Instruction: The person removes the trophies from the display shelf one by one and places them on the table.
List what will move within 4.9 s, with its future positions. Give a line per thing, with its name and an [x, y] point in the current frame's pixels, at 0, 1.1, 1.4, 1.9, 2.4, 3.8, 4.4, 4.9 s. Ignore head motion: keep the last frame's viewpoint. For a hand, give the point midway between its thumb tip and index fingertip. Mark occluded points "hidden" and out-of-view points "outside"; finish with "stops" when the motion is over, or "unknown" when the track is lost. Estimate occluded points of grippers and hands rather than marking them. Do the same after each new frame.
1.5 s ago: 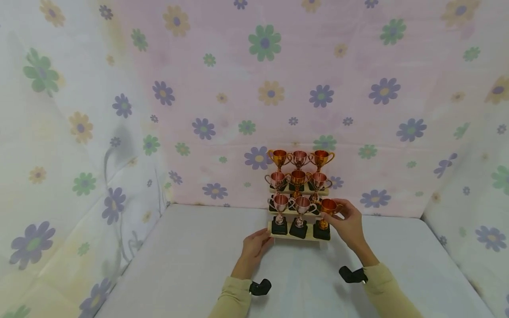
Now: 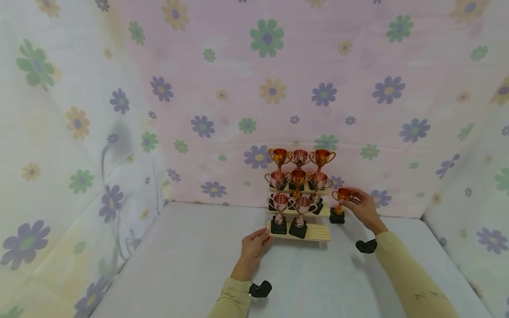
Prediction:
rose-gold trophy with black base: [301, 216] [301, 216] [301, 216] [301, 216] [301, 215] [311, 225] [343, 237] [368, 231]
right hand: [337, 195] [341, 224] [328, 231] [309, 206] [295, 202] [306, 216] [338, 228] [366, 221]

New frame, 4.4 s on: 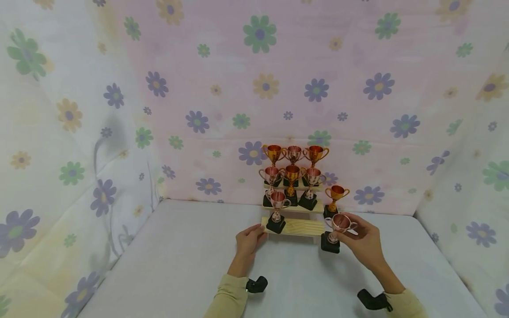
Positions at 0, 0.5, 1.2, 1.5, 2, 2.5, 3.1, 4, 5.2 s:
rose-gold trophy with black base: [336, 231] [361, 226] [358, 207] [355, 204] stops
right hand: [331, 223] [359, 216] [353, 197] [352, 195] [352, 197] [354, 207] [323, 243] [277, 203] [272, 205]

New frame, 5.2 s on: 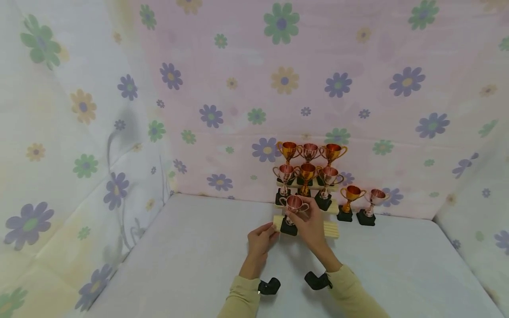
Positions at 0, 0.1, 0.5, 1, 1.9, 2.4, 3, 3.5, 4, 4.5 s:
rose-gold trophy with black base: [292, 214] [294, 217] [312, 227] [359, 237] [406, 225] [404, 213] [403, 211] [403, 212] [406, 208] [406, 208]
right hand: [286, 205] [289, 207] [306, 220] [353, 231] [400, 214] [395, 204] [394, 201] [394, 204] [393, 225] [361, 243]

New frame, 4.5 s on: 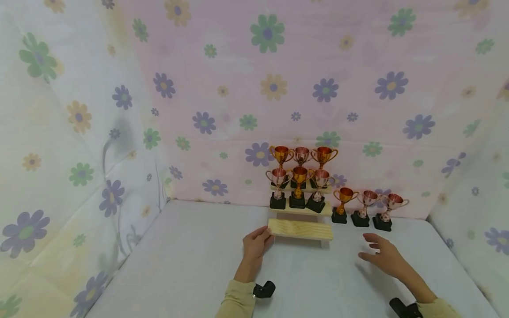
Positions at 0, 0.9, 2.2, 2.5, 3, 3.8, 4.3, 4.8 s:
rose-gold trophy with black base: [319, 190] [319, 189] [332, 190] [344, 195] [352, 210] [346, 219] stops
right hand: [354, 244] [316, 176] [331, 177] [343, 182] [352, 201] [346, 209] [345, 207] [345, 223]

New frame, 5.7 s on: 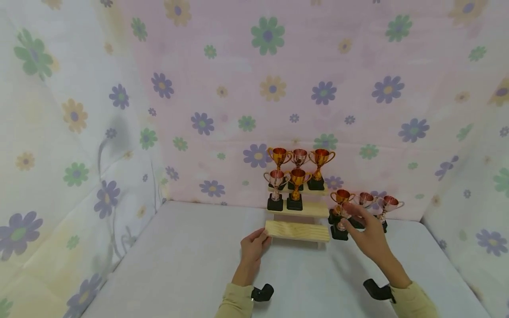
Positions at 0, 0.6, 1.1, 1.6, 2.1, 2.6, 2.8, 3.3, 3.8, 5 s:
gold trophy with black base: [297, 188] [297, 188] [296, 189] [297, 189] [307, 197] [326, 224] [340, 237] [364, 245] [370, 226] [368, 224]
right hand: [339, 212] [304, 179] [291, 175] [292, 176] [304, 185] [322, 215] [338, 228] [363, 234] [368, 216] [367, 213]

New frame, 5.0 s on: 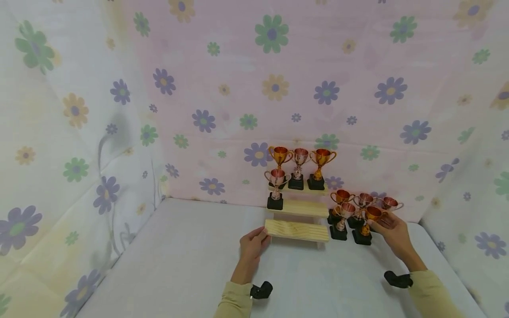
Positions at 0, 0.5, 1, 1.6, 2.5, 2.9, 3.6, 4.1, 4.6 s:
rose-gold trophy with black base: [276, 188] [276, 188] [276, 188] [276, 188] [277, 188] [276, 189] [287, 214] [334, 248] [383, 262]
right hand: [367, 214] [365, 225] [359, 252] [306, 220] [273, 176] [270, 176] [281, 206] [328, 238] [380, 253]

